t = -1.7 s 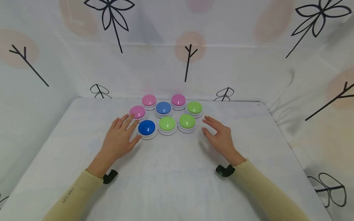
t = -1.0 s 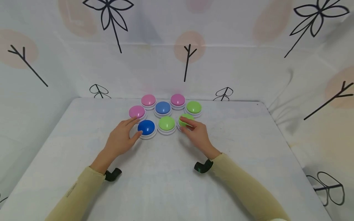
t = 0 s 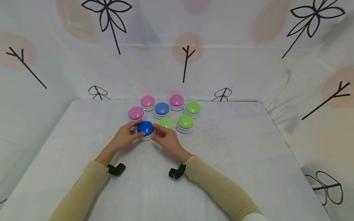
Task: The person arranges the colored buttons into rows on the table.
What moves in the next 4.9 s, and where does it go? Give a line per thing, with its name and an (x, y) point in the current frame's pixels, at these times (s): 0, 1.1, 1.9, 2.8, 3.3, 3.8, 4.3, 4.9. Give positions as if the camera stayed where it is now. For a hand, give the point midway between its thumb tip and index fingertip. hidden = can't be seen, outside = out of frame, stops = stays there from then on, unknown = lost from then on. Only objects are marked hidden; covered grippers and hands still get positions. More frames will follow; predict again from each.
dark blue button: (145, 130) (147, 140) (153, 146) (162, 149) stops
left hand: (148, 127) (149, 138) (157, 145) (166, 147) (167, 148) (165, 147) (162, 142) (162, 128)
right hand: (156, 131) (157, 138) (162, 145) (171, 147) (174, 148) (175, 145) (177, 138) (177, 131)

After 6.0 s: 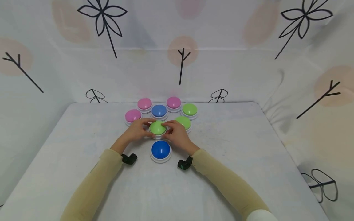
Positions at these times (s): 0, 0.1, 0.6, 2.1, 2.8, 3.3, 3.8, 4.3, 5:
green button: (158, 129) (158, 129) (157, 127) (176, 135) (182, 143) (183, 148) stops
left hand: (161, 129) (160, 128) (160, 127) (179, 134) (184, 142) (185, 148) (185, 150) (184, 149) (183, 139)
right hand: (166, 131) (165, 130) (165, 128) (184, 135) (190, 144) (191, 150) (191, 152) (191, 151) (193, 147)

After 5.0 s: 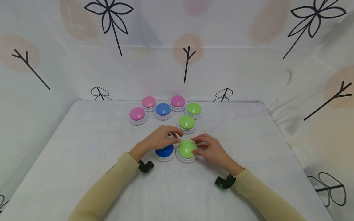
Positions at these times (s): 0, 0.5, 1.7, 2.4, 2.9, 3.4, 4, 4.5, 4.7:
green button: (186, 123) (186, 123) (186, 124) (186, 124) (188, 124) (191, 126) (196, 129) (200, 134) (203, 136)
left hand: (187, 138) (187, 130) (189, 121) (189, 121) (190, 121) (194, 123) (200, 127) (203, 131) (205, 134)
right hand: (197, 147) (202, 136) (197, 124) (195, 124) (196, 124) (200, 126) (206, 130) (211, 134) (213, 137)

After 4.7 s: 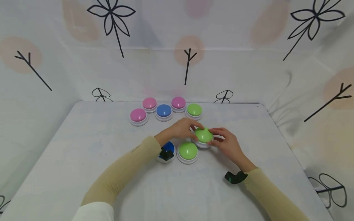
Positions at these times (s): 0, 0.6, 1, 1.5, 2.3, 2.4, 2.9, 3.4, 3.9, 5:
green button: (204, 137) (208, 144) (210, 148) (210, 151) stops
left hand: (206, 135) (211, 142) (213, 146) (214, 149) (214, 150) (213, 150) (213, 140) (208, 123) (200, 113) (197, 111)
right hand: (214, 138) (218, 145) (220, 149) (221, 150) (221, 151) (221, 151) (223, 142) (220, 127) (214, 117) (204, 112)

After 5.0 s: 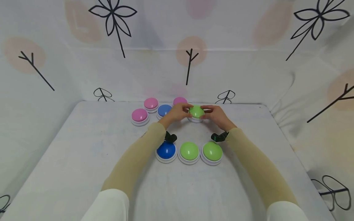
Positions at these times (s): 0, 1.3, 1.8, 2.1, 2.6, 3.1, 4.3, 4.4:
green button: (196, 113) (195, 118) (196, 119) (196, 119) (201, 119) (209, 120) (229, 135) (230, 136)
left hand: (198, 111) (198, 116) (198, 117) (199, 118) (203, 117) (212, 118) (231, 133) (232, 134)
right hand: (206, 113) (205, 117) (205, 118) (206, 119) (211, 118) (220, 119) (238, 134) (239, 135)

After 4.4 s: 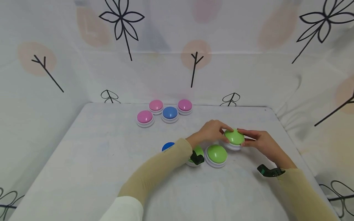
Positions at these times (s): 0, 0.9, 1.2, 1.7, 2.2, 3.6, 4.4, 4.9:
green button: (235, 139) (240, 150) (240, 154) stops
left hand: (237, 137) (243, 149) (244, 152) (243, 155) (244, 154) (192, 118) (171, 108) (172, 110)
right hand: (244, 138) (252, 150) (252, 155) (251, 160) (253, 156) (211, 125) (187, 112) (181, 113)

